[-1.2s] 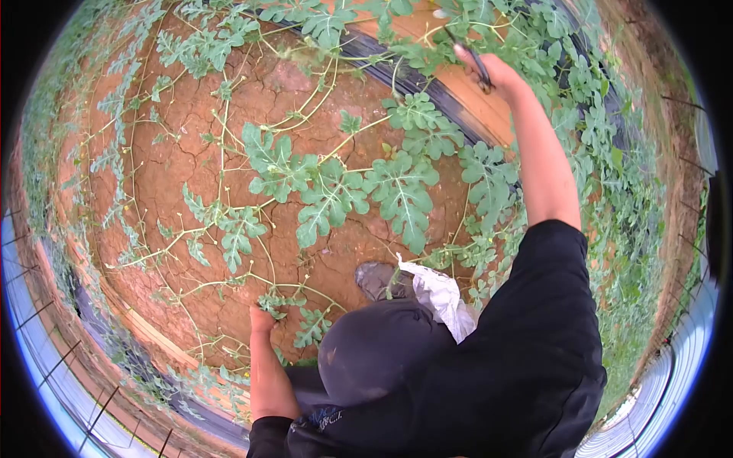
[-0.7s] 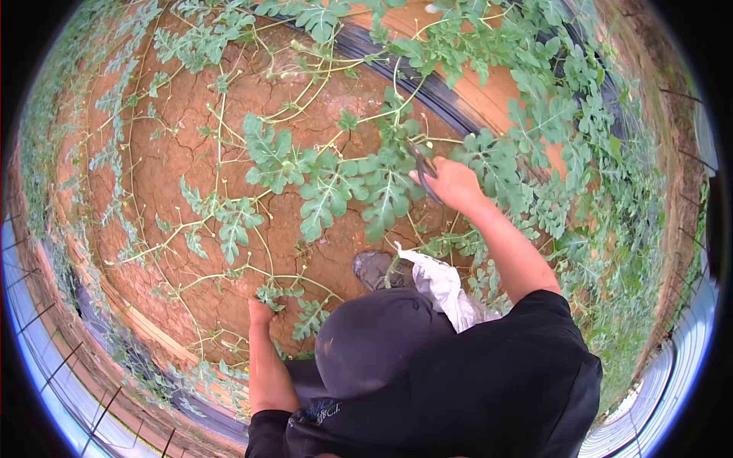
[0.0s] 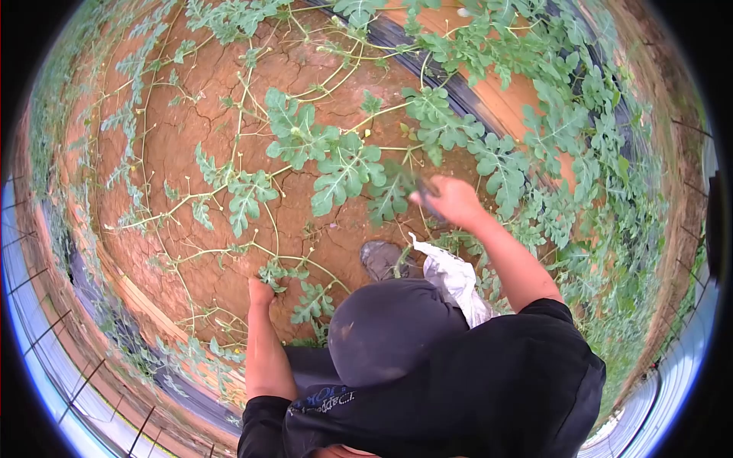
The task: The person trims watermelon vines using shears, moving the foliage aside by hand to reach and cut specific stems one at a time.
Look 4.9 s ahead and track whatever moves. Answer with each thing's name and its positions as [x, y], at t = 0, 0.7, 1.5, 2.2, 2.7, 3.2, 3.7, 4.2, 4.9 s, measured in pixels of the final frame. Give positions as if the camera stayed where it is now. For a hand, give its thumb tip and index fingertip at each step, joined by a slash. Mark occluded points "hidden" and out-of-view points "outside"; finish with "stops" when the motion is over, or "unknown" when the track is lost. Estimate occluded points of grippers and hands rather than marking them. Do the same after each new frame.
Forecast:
black-handled pruning shears: [424, 195] [476, 152] [461, 163] [453, 193] [481, 194] [503, 196] [488, 198] [525, 221] [390, 226]
right hand: [414, 195]/[436, 194] [474, 132]/[459, 154] [461, 140]/[442, 166] [452, 166]/[438, 193] [502, 166]/[496, 185] [491, 190]/[505, 192] [476, 194]/[498, 202] [519, 202]/[514, 225] [393, 239]/[403, 226]

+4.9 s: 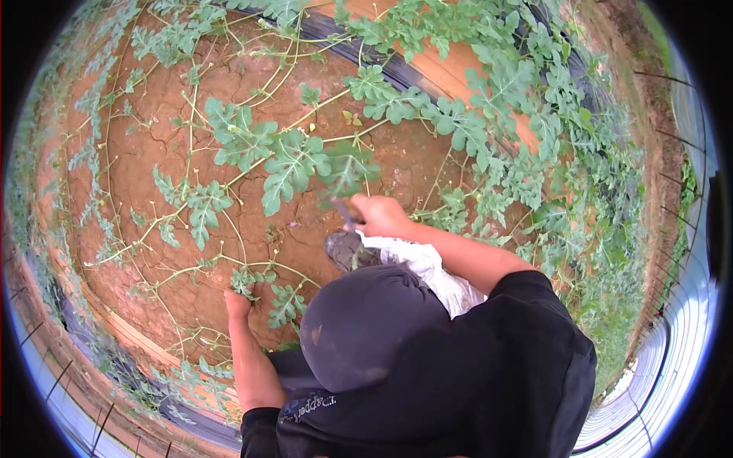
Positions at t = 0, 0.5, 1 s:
black-handled pruning shears: [346, 214] [285, 228] [296, 207]
left hand: [248, 285]/[238, 286] [263, 297]/[245, 308] [260, 300]/[241, 308]
right hand: [350, 226]/[359, 212] [298, 229]/[300, 221] [306, 225]/[303, 198]

